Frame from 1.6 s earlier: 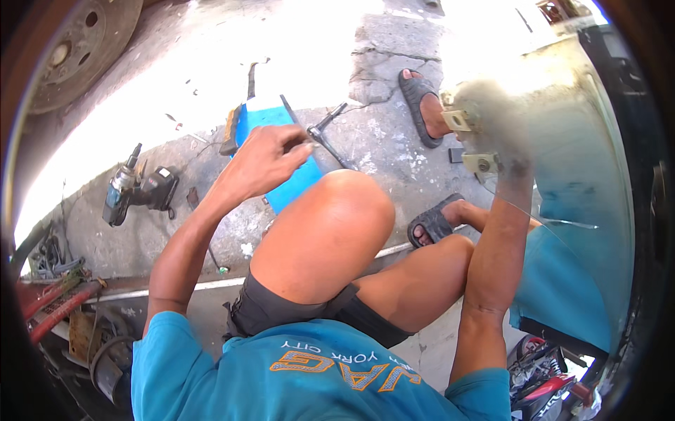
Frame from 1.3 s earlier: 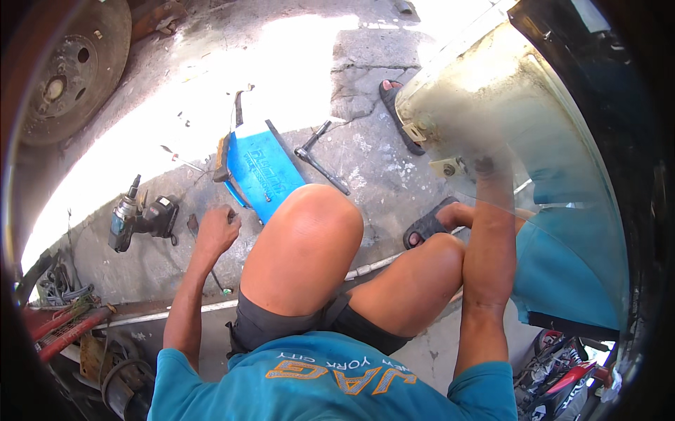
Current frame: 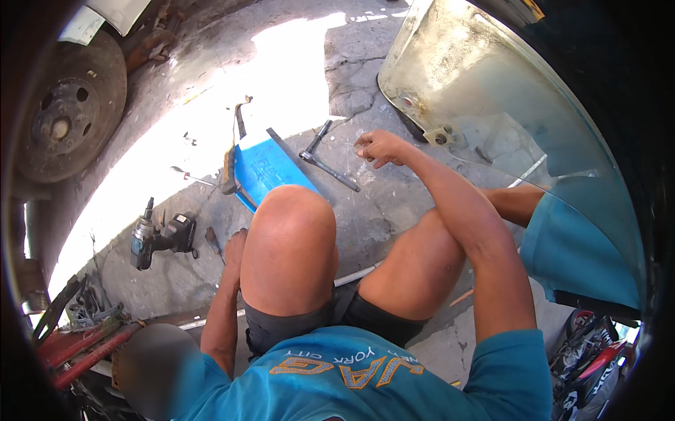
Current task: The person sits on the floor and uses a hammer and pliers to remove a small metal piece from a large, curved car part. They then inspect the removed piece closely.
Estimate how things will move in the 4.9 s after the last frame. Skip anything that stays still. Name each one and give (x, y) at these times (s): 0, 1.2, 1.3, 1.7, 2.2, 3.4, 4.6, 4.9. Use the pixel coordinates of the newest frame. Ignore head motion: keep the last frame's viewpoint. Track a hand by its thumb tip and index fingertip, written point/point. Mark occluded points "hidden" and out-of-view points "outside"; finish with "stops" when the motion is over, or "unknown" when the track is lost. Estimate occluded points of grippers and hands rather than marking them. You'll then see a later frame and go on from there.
curved tinted car window glass: (559, 116) (517, 78) (518, 79) (499, 83) (504, 93) (502, 21) hidden hidden
small beige window bracket: (439, 137) (376, 121) (377, 121) (356, 120) (356, 116) (357, 101) (378, 81) (378, 85)
left hand: (256, 238)/(245, 240) (408, 148)/(398, 135) (401, 146)/(397, 137) (388, 141)/(383, 134) (400, 138)/(393, 125) (406, 137)/(380, 117) (389, 95)/(360, 90) (396, 102)/(366, 95)
right hand: (358, 154)/(357, 148) (419, 127)/(414, 105) (417, 129)/(412, 107) (422, 119)/(400, 113) (418, 139)/(410, 117) (416, 111)/(399, 98) (384, 74)/(366, 71) (380, 79)/(365, 72)

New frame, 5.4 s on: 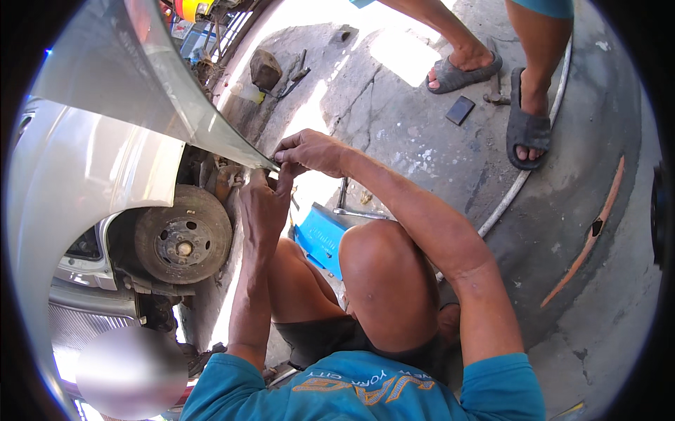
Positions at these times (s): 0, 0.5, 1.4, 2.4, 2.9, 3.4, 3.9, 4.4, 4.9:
curved tinted car window glass: (127, 63) (311, 54) (437, 64) (500, 97) (483, 96) (448, 82) (446, 43) (438, 93) (418, 109)
small beige window bracket: (274, 168) (310, 178) (388, 208) (363, 219) (360, 206) (340, 174) (333, 172) (355, 185) (350, 199)
left hand: (289, 166)/(273, 178) (262, 214)/(264, 226) (312, 236)/(316, 239) (353, 216)/(364, 201) (349, 198)/(356, 190) (323, 165)/(338, 160) (310, 160)/(332, 161) (334, 170)/(356, 172) (333, 183)/(354, 188)
right hand: (276, 156)/(272, 163) (315, 163)/(313, 164) (386, 203)/(388, 200) (398, 211)/(402, 216) (424, 226)/(430, 230) (452, 231)/(459, 237) (470, 229)/(472, 229) (488, 223)/(490, 223) (481, 209)/(481, 211)

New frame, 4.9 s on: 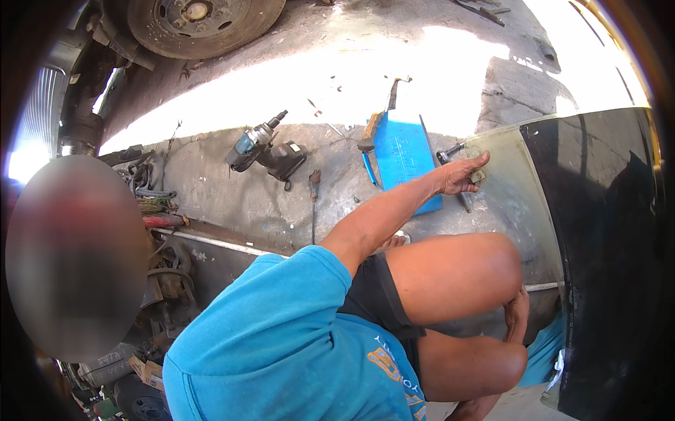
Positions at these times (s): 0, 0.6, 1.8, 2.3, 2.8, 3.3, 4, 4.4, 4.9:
curved tinted car window glass: (591, 247) (593, 242) (594, 251) (587, 246) (573, 234) (565, 225) (560, 224) (560, 226) (563, 220)
small beige window bracket: (477, 175) (481, 169) (472, 166) (474, 175) (468, 171) stops
left hand: (485, 151)/(485, 170) (486, 146)/(490, 163) (471, 154)/(476, 160) (476, 164)/(478, 170) (469, 163)/(475, 163) (466, 170)/(452, 165) (466, 173)/(462, 167) stops
right hand: (515, 280)/(509, 276) (536, 284)/(534, 276) (538, 299)/(537, 282) (500, 308)/(498, 289) (487, 191)/(477, 189) (476, 169)/(469, 163) (471, 170)/(471, 163) stops

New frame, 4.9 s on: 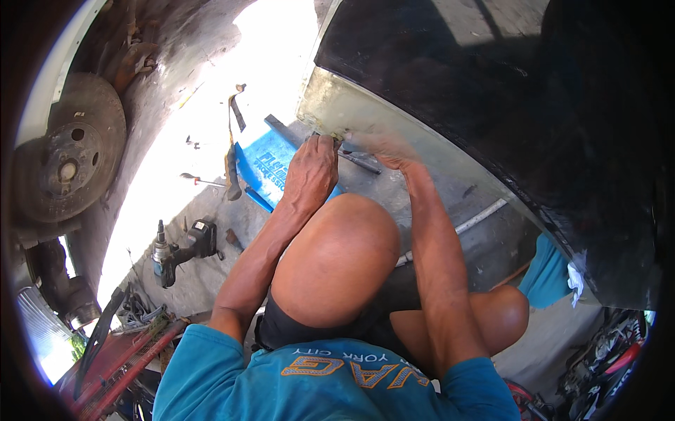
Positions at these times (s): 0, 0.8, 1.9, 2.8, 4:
curved tinted car window glass: (496, 116) (508, 116) (499, 114) (551, 119) (517, 126)
ratchet wrench with long socket: (348, 157) (348, 157) (348, 157) (350, 148) (300, 182)
small beige window bracket: (336, 140) (338, 139) (336, 141) (359, 128) (340, 139)
left hand: (339, 147)/(330, 145) (339, 146)/(328, 150) (336, 139)/(335, 156) (333, 129)/(321, 132) (296, 204)/(302, 171)
right hand: (350, 136)/(347, 125) (349, 134)/(345, 127) (352, 138)/(348, 133) (364, 127)/(361, 121) (349, 138)/(342, 133)

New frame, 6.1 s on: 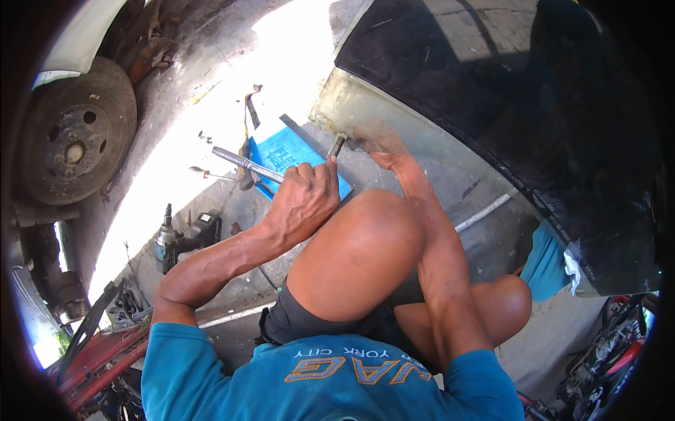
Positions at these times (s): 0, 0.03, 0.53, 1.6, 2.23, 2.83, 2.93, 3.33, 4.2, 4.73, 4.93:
curved tinted car window glass: (506, 121) (506, 121) (502, 120) (532, 110) (534, 105) (550, 114) (558, 107) (552, 117) (534, 115) (532, 98) (532, 98)
ratchet wrench with long socket: (276, 176) (276, 178) (316, 165) (270, 175) (319, 161) (318, 159) (318, 160) (297, 195) (279, 210) (250, 210) (256, 204)
small beige window bracket: (345, 139) (345, 139) (344, 137) (334, 138) (344, 132) (357, 130) (358, 130) (357, 142) (349, 133) hidden hidden
left hand: (316, 190)/(329, 155) (316, 190)/(328, 155) (317, 179)/(320, 154) (303, 179)/(315, 150) (323, 175)/(323, 152) (331, 158)/(330, 145) (336, 159)/(335, 146) (314, 194)/(319, 182) (284, 215)/(287, 202) (259, 209)/(243, 202) (274, 204)/(255, 195)
right hand: (349, 141)/(350, 137) (348, 142)/(349, 137) (353, 135)/(347, 135) (351, 126)/(338, 118) (356, 130)/(345, 120) (366, 127)/(351, 120) (368, 127)/(355, 116) (360, 136)/(352, 128) (357, 123)/(348, 120) (413, 163)/(412, 161) (440, 218)/(442, 213)

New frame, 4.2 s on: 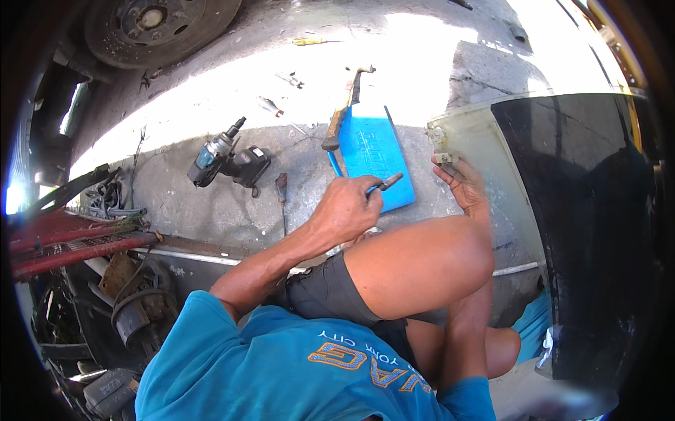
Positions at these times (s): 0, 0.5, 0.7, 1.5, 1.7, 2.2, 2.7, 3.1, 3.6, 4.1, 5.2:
curved tinted car window glass: (570, 226) (568, 204) stops
ratchet wrench with long socket: (376, 188) (308, 171) (313, 168) (406, 283) (406, 283) hidden hidden hidden hidden hidden hidden
left hand: (374, 195)/(376, 185) (318, 174)/(304, 159) (330, 178)/(315, 160) (525, 295)/(537, 260) (565, 294)/(567, 279) (493, 287)/(510, 276) (494, 283)/(506, 292) (469, 262)/(472, 260) (449, 288)/(462, 280) (468, 378)/(479, 335) (445, 413)/(448, 402)
right hand: (456, 157)/(446, 149) (468, 212)/(464, 210) (467, 266)/(467, 263) (492, 360)/(479, 348) (461, 335)/(451, 329) (524, 357)/(516, 339) (505, 358)/(509, 352) (499, 376)/(493, 375) (465, 358)/(459, 358) outside outside

